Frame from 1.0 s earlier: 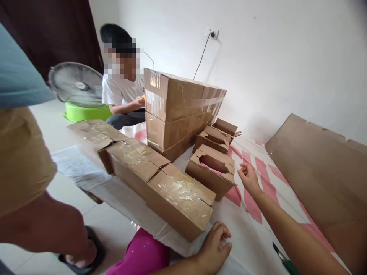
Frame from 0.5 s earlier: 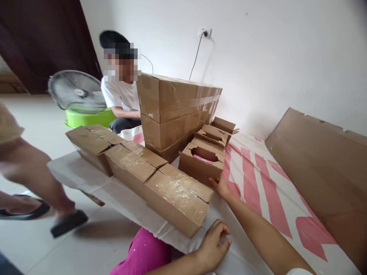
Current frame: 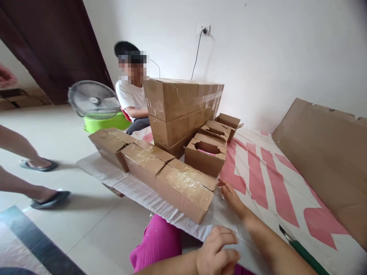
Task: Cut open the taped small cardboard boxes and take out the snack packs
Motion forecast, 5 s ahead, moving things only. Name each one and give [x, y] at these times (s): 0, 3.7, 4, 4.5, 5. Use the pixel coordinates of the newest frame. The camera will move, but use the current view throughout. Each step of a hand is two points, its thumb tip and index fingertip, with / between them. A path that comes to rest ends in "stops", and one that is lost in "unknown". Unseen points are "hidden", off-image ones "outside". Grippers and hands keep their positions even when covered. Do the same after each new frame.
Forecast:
small taped cardboard box: [186, 189] [186, 189] [186, 189] [251, 191] [263, 213]
right hand: [222, 185]/[217, 179] [225, 252]/[219, 236] outside unknown

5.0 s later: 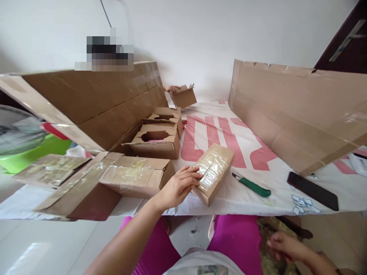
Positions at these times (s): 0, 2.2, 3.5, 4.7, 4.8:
small taped cardboard box: [212, 172] [220, 186] [216, 187] [213, 180] [212, 176]
left hand: [194, 184]/[200, 185] [192, 198]/[194, 187] [194, 201]/[178, 180] [204, 228]/[184, 189] [204, 227]/[197, 195]

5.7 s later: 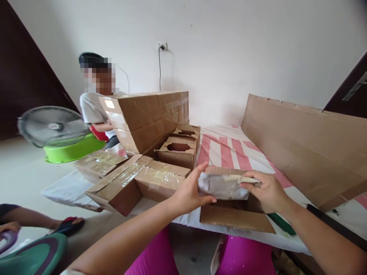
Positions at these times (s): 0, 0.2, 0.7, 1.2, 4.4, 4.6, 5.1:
small taped cardboard box: [235, 208] [235, 208] [235, 208] [235, 208] [205, 172] [203, 163] [188, 135]
silvery white snack pack: [225, 186] [225, 194] [228, 173] [221, 137] [192, 215] [191, 219] [194, 212]
left hand: [215, 199]/[209, 168] [216, 200]/[212, 195] [219, 174]/[215, 166] [218, 140]/[210, 135] [186, 225]/[191, 218] [188, 230]/[195, 228] unknown
right hand: [240, 182]/[240, 181] [240, 203]/[236, 182] [242, 188]/[234, 175] [235, 156]/[236, 147] [235, 183]/[234, 192] [228, 164]/[230, 167] [202, 134]/[203, 136]

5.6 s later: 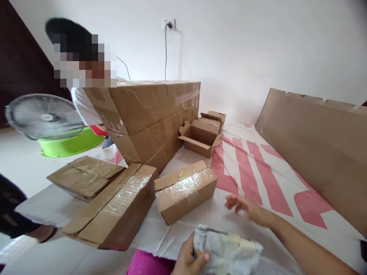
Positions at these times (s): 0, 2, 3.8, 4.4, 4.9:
small taped cardboard box: [185, 191] [212, 199] hidden hidden [253, 219]
small taped cardboard box: [86, 177] [86, 177] [131, 193] [164, 210] [164, 210]
silvery white snack pack: [227, 252] [194, 151] stops
left hand: [209, 254]/[212, 240] outside [96, 183]/[68, 181] [159, 260]/[139, 252] [95, 188]/[85, 178]
right hand: [242, 207]/[226, 198] [246, 200]/[224, 187] unknown

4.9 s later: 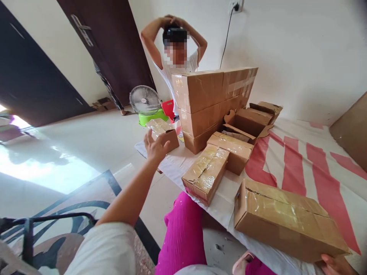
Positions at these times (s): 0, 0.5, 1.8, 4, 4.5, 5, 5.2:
small taped cardboard box: [287, 222] [282, 218] [288, 234] [284, 239] [274, 231] [276, 220] [277, 217]
small taped cardboard box: [163, 134] [167, 141] [166, 148] stops
left hand: [168, 144]/[165, 137] [151, 144]/[153, 143] [259, 238]/[263, 226] [242, 233]/[239, 212] [235, 210]/[235, 201] [228, 212]/[231, 212] [246, 265]/[254, 271]
right hand: [313, 245]/[314, 215] [319, 249]/[295, 218] outside/[353, 268] unknown

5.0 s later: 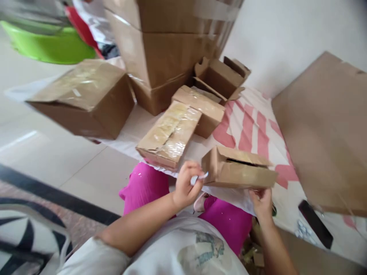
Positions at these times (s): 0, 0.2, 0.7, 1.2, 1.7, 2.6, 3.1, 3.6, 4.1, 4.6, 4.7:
left hand: [200, 176]/[203, 175] [215, 212]/[221, 214] [219, 211]/[226, 212] [214, 206]/[223, 209] [219, 178]/[226, 179] [222, 167]/[225, 150] [224, 164]/[226, 149] [224, 164]/[226, 149] [222, 164]/[223, 149] [223, 165]/[225, 151] [223, 166]/[225, 151]

